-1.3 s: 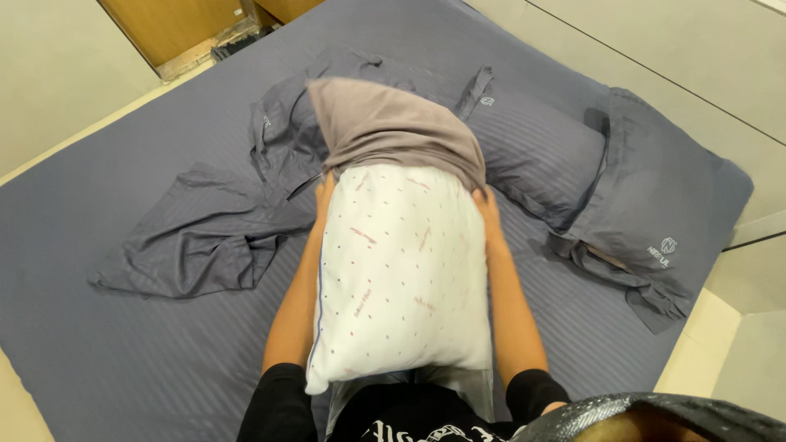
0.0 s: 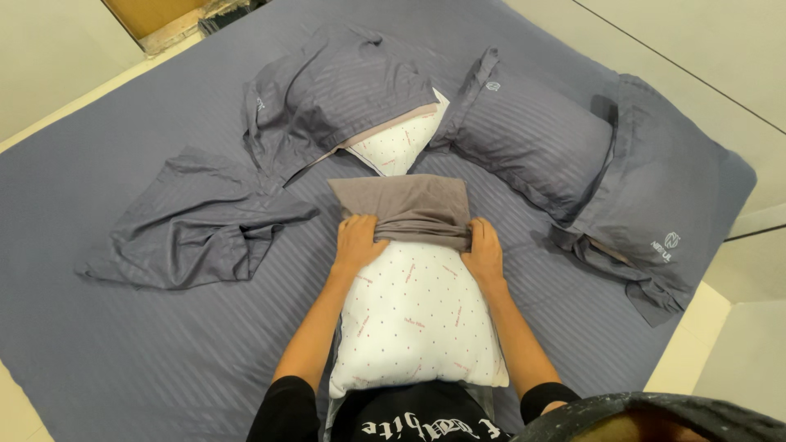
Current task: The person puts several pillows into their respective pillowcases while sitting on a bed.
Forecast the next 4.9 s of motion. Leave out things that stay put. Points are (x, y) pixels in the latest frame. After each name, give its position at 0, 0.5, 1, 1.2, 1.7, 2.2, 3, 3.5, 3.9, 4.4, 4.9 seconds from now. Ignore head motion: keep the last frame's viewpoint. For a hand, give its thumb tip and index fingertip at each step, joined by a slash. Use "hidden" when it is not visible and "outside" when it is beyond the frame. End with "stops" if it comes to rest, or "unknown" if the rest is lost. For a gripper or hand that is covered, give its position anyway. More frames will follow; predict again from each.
taupe brown pillowcase: (405, 209) (402, 214) (402, 221) (412, 221) (407, 208) (408, 209) (410, 214) (411, 214) (412, 227) (412, 230) (419, 215)
left hand: (385, 239)/(377, 223) (384, 241)/(387, 233) (347, 258)/(342, 242) (329, 247)/(330, 242) (387, 225)/(386, 221) (404, 235)/(395, 231) (406, 245)/(403, 240) (398, 246)/(397, 241) (354, 253)/(355, 236) (350, 260)/(350, 248) (351, 270)/(343, 246)
right hand: (466, 243)/(469, 224) (455, 252)/(453, 238) (481, 271)/(493, 255) (482, 276)/(495, 252) (439, 228)/(436, 228) (427, 245)/(432, 235) (424, 239)/(436, 252) (435, 251)/(445, 234) (486, 281)/(495, 260) (478, 286)/(480, 275) (489, 289)/(500, 268)

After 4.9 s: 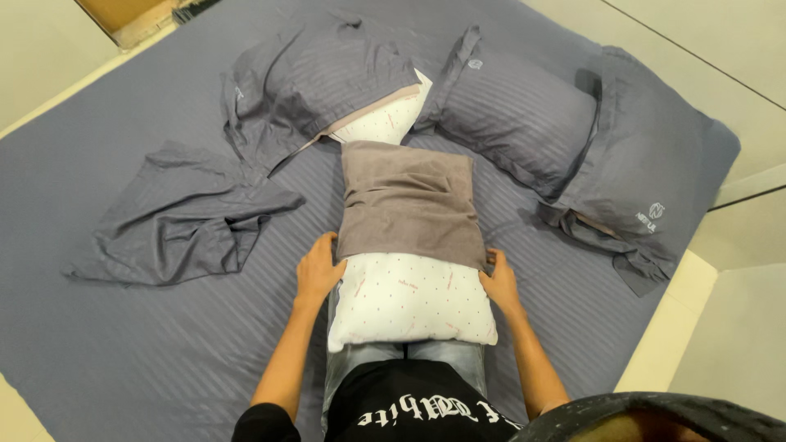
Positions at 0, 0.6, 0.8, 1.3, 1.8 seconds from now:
left hand: (343, 260)/(334, 237) (355, 243)/(359, 225) (352, 272)/(351, 252) (359, 260)/(364, 241) (365, 258)/(367, 243)
right hand: (482, 273)/(492, 251) (488, 248)/(492, 237) (477, 279)/(485, 261) (475, 268)/(475, 246) (452, 260)/(448, 243)

